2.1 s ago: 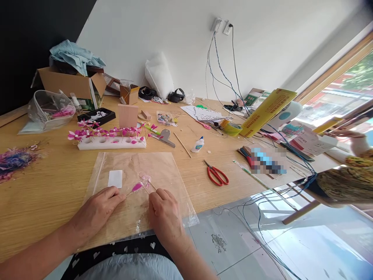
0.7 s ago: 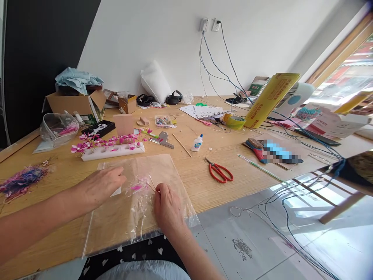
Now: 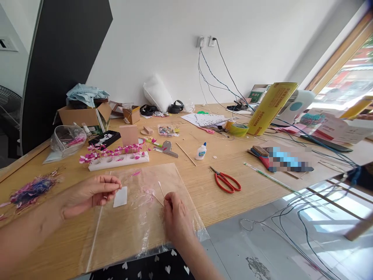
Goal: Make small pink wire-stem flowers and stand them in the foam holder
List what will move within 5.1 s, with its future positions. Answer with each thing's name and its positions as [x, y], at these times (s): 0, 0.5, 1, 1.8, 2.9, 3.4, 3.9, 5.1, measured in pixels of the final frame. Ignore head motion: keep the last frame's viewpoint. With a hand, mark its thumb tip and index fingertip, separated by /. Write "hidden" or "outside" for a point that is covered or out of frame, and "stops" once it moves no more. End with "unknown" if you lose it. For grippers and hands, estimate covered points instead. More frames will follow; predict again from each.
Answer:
pink petal on wire stem: [136, 173] [139, 195] [141, 203] stops
wooden cotton swab: [161, 190] [158, 193] [152, 208] [150, 208] [147, 211] [147, 207] [148, 208] [142, 213]
left hand: [120, 187]/[121, 188] [124, 210]/[127, 212] [125, 214]/[131, 216] [129, 212]/[131, 211] [130, 217]/[131, 218] [124, 215]/[133, 214] [126, 212]/[127, 220] [126, 212]/[127, 223]
right hand: [168, 201]/[165, 204] [167, 205]/[163, 210] [162, 213]/[157, 221] [160, 216]/[156, 226] [156, 218]/[154, 227] [156, 215]/[153, 223] [157, 217]/[154, 224] [153, 224]/[148, 231]

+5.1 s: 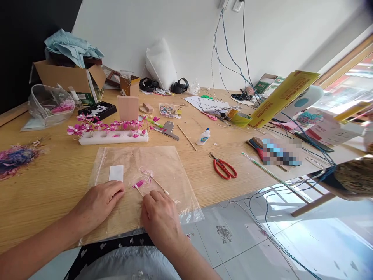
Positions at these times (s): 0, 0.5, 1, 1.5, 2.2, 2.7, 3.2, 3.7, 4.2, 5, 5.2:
wooden cotton swab: [139, 191] [138, 192] [145, 187] [151, 184] [140, 191] [140, 190] [141, 188] [140, 189] [155, 180] stops
left hand: [123, 190]/[122, 200] [123, 190]/[124, 199] [121, 191]/[120, 201] [122, 190]/[119, 201] [121, 191]/[117, 202] [122, 190]/[119, 201] [122, 190]/[119, 202] [122, 191]/[121, 201] [122, 190]/[119, 201] [134, 174]/[124, 179] [137, 171]/[127, 176]
right hand: [149, 202]/[144, 209] [149, 202]/[144, 209] [154, 195]/[149, 202] [160, 195]/[155, 202] [151, 203]/[146, 211] [151, 200]/[148, 209] [153, 197]/[147, 203] [151, 198]/[147, 207] [164, 189]/[159, 195] [165, 191]/[158, 192] [166, 191]/[159, 191]

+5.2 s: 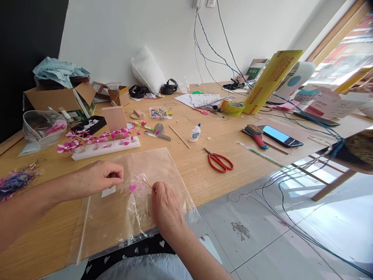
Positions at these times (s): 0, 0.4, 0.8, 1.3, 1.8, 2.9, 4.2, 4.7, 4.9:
pink petal on wire stem: [133, 187] [134, 184] [128, 169] [112, 191] [125, 184] [132, 189] [131, 193] stops
wooden cotton swab: [149, 184] [148, 183] [149, 183] [141, 182] [144, 192] [137, 194] [136, 200] [137, 198] [141, 196]
left hand: [123, 180]/[114, 186] [125, 176]/[116, 180] [112, 168]/[105, 176] [82, 201]/[89, 203] [101, 194]/[107, 198] [118, 200]/[119, 204] [108, 209]/[120, 207] stops
right hand: [160, 195]/[152, 197] [159, 196]/[152, 195] [159, 194]/[153, 196] [154, 192]/[148, 199] [158, 197]/[154, 203] [148, 203]/[143, 208] [145, 208]/[143, 215] [147, 207]/[145, 214] [150, 205]/[147, 210]

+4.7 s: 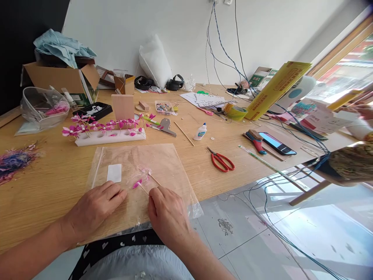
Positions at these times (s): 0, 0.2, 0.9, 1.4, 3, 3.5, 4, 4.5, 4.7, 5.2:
pink petal on wire stem: [138, 184] [138, 183] [137, 184] [138, 184] [138, 184] [138, 184] [139, 182] [142, 176] [143, 174] [135, 165]
wooden cotton swab: [143, 188] [147, 186] [147, 189] [147, 189] [146, 182] [151, 179] [150, 177] [152, 176] [152, 176] [155, 173]
left hand: [117, 198]/[125, 198] [117, 197]/[126, 199] [117, 198]/[125, 199] [117, 199]/[125, 199] [117, 197]/[126, 199] [115, 198]/[126, 197] [120, 184]/[126, 189] unknown
right hand: [154, 197]/[151, 203] [156, 196]/[152, 200] [155, 200]/[150, 206] [157, 200]/[152, 208] [155, 192]/[152, 198] [160, 187]/[156, 194] [162, 191]/[155, 194] [164, 192]/[156, 194] [163, 191]/[156, 193] [164, 186]/[159, 190]

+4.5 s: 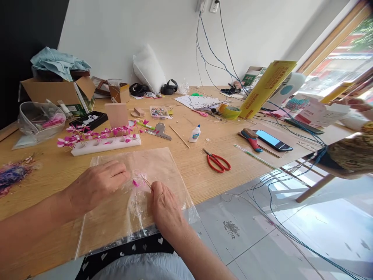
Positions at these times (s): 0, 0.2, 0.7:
pink petal on wire stem: [135, 183] [136, 180] [127, 172]

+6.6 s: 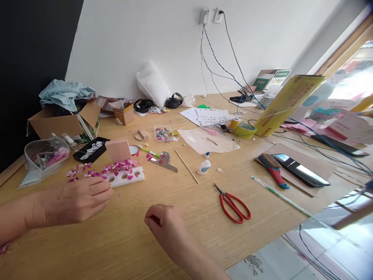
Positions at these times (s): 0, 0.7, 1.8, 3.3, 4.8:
left hand: [101, 197]/[112, 192] [98, 188]/[116, 188] [128, 215]/[129, 212] [120, 192]/[127, 192] [128, 191]/[134, 189]
right hand: [153, 217]/[146, 224] [144, 203]/[138, 209] [124, 207]/[128, 209] [138, 199]/[143, 203] [137, 202]/[143, 206]

